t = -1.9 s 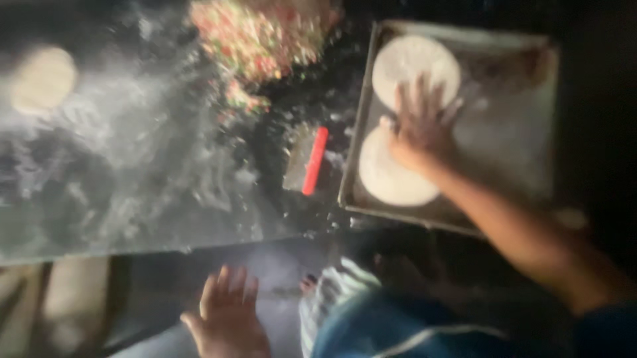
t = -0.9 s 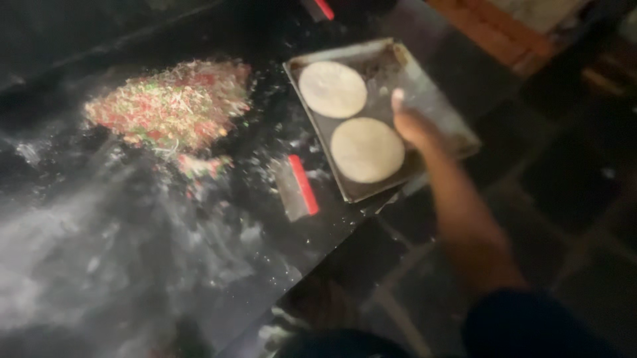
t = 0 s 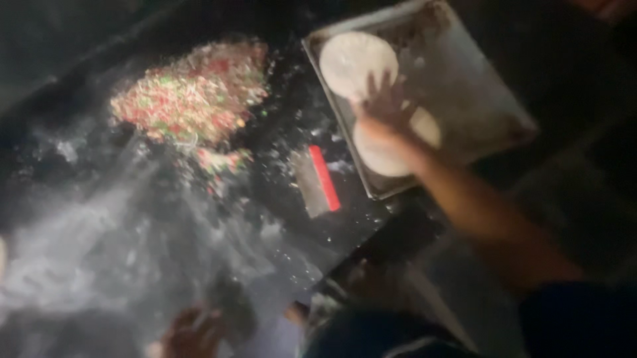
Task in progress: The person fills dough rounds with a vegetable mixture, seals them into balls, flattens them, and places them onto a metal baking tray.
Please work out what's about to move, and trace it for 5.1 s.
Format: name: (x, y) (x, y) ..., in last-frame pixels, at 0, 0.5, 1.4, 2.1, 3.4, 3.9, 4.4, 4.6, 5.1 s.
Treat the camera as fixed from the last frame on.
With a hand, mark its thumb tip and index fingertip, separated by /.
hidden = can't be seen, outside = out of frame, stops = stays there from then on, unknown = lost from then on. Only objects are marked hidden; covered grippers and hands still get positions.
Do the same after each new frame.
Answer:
dough round: (2, 259) (2, 259) outside (139, 263) (139, 263) (139, 263) (139, 263) (149, 254) (138, 259)
handful of vegetable mixture: hidden hidden hidden (162, 86) (135, 261) (138, 257) (138, 257) (145, 251) (135, 255)
left hand: (154, 312)/(186, 295) (159, 201)/(174, 196) outside (126, 72)/(115, 63) (80, 244)/(105, 237) (17, 249)/(38, 218) (94, 271)/(91, 278) (118, 263)/(112, 268) (98, 286)/(99, 281)
right hand: (359, 95)/(378, 69) (455, 205)/(492, 181) (183, 187)/(207, 139) (169, 50)/(180, 50) (121, 220)/(130, 216) (105, 197)/(103, 182) (187, 199)/(191, 194) (176, 208)/(179, 202) (166, 207)/(170, 201)

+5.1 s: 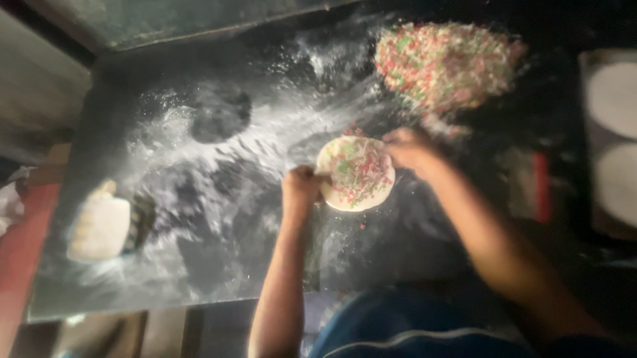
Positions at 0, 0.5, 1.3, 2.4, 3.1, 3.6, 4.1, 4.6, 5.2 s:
dough round: (355, 174) (359, 175) (358, 175) (358, 171) (365, 180) (364, 186) (361, 181) (361, 181) (350, 175)
left hand: (323, 177)/(320, 175) (339, 154)/(336, 152) (356, 136)/(354, 141) (363, 155)/(361, 150) (364, 182)/(366, 165) (360, 174)/(357, 158) (358, 172)/(371, 163) (358, 173)/(364, 169) (370, 187)/(367, 179)
right hand: (383, 147)/(384, 145) (379, 143)/(374, 135) (366, 182)/(369, 176) (374, 158)/(372, 141) (368, 138)/(361, 136) (374, 172)/(367, 168) (393, 196)/(405, 183) (395, 195)/(393, 187) (391, 165)/(380, 157)

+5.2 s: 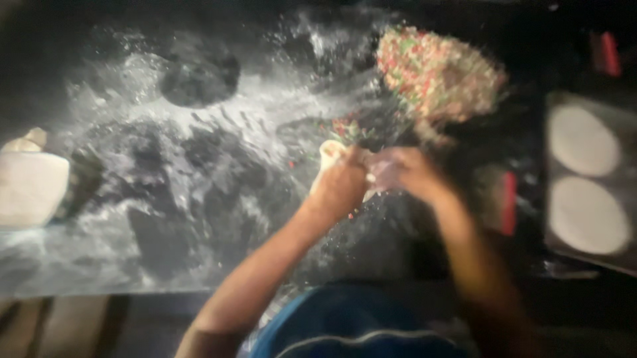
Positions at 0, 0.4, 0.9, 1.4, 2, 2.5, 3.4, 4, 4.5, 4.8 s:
dough round: (346, 170) (357, 176) (356, 176) (344, 180) (344, 185) (343, 182) (339, 185) (463, 151) (531, 156) (544, 139)
left hand: (364, 185)/(361, 177) (364, 189)/(354, 177) (362, 190)/(355, 177) (338, 186)/(338, 181) (342, 179)/(345, 173) (328, 154)/(332, 148) (313, 175)/(317, 168) (329, 157)/(288, 137) (419, 236)/(364, 192) (479, 106)/(449, 72)
right hand: (384, 166)/(375, 157) (382, 164)/(372, 155) (371, 169)/(363, 161) (354, 181)/(351, 171) (345, 196)/(345, 177) (351, 185)/(356, 185) (332, 178)/(335, 163) (506, 144)/(495, 123) (580, 145)/(565, 120) (580, 123)/(560, 103)

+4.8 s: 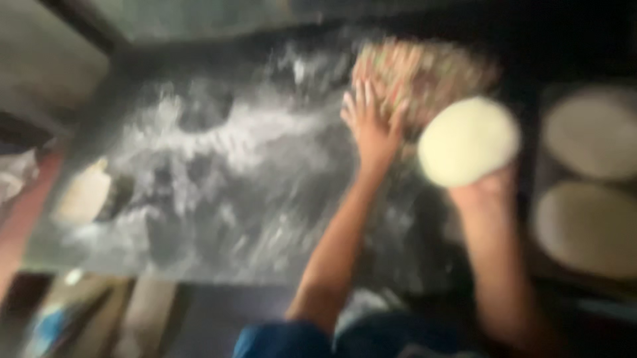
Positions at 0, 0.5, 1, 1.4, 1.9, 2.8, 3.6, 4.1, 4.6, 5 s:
dough round: (468, 142) (384, 117) (353, 122) (337, 130) (353, 136) (343, 127) (374, 130) (327, 158) (372, 128) (368, 147)
left hand: (405, 115)/(367, 87) (338, 109)/(378, 87) (314, 117)/(349, 88) (305, 121)/(340, 95) (346, 138)/(337, 100) (316, 127)/(338, 102) (366, 147)/(346, 113) (288, 156)/(317, 128) (349, 119)/(353, 99) (328, 123)/(363, 100)
right hand: (502, 122)/(476, 104) (401, 148)/(415, 75) (375, 111)/(368, 85) (343, 119)/(340, 86) (372, 103)/(364, 102) (349, 127)/(353, 95) (375, 120)/(363, 105) (345, 163)/(350, 108) (392, 114)/(369, 101) (360, 156)/(387, 91)

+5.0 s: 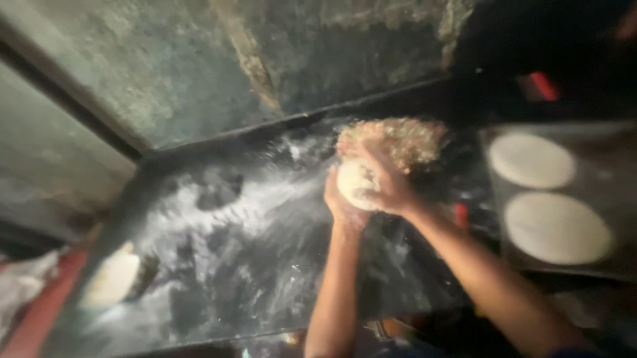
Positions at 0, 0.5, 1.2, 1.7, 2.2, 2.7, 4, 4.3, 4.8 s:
dough round: (358, 184) (326, 207) (243, 233) (248, 238) (246, 259) (169, 283) (142, 283) (156, 274) (170, 241)
left hand: (327, 173)/(348, 154) (297, 209)/(319, 182) (223, 222)/(253, 205) (224, 224)/(259, 209) (219, 245)/(257, 229) (137, 289)/(169, 262) (124, 276)/(156, 260) (138, 267)/(167, 249) (113, 258)/(107, 255)
right hand: (353, 189)/(362, 143) (330, 192)/(322, 177) (249, 218)/(238, 211) (257, 229)/(253, 230) (258, 248)/(248, 245) (191, 292)/(168, 278) (162, 280)/(153, 274) (164, 269)/(154, 265) (217, 274)/(222, 261)

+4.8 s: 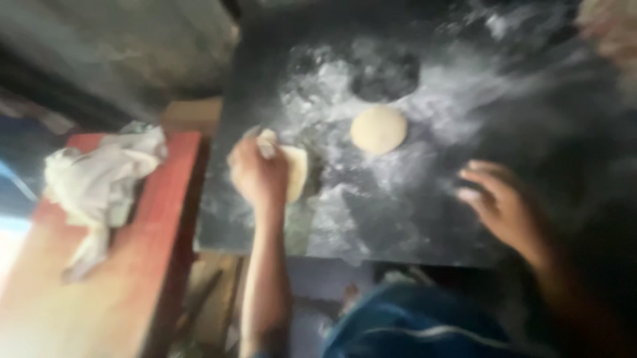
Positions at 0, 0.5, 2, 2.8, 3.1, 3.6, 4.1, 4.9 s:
dough round: (379, 129) (379, 129) (379, 129) (405, 160) (429, 178) (429, 178) (429, 178) (445, 188)
square flour container: (285, 174) (186, 135) (266, 191) stops
left hand: (281, 146)/(269, 141) (171, 180)/(177, 189) (377, 192)/(393, 190) (370, 197)/(382, 196) (362, 212)/(372, 208) (435, 223)/(448, 216) (365, 219)/(377, 211) (383, 212)/(373, 187)
right hand: (458, 188)/(461, 172) (283, 148)/(301, 120) (385, 119)/(375, 100) (379, 141)/(369, 131) (417, 144)/(414, 132) (402, 153)/(389, 151) (448, 127)/(444, 108) (421, 182)/(416, 143)

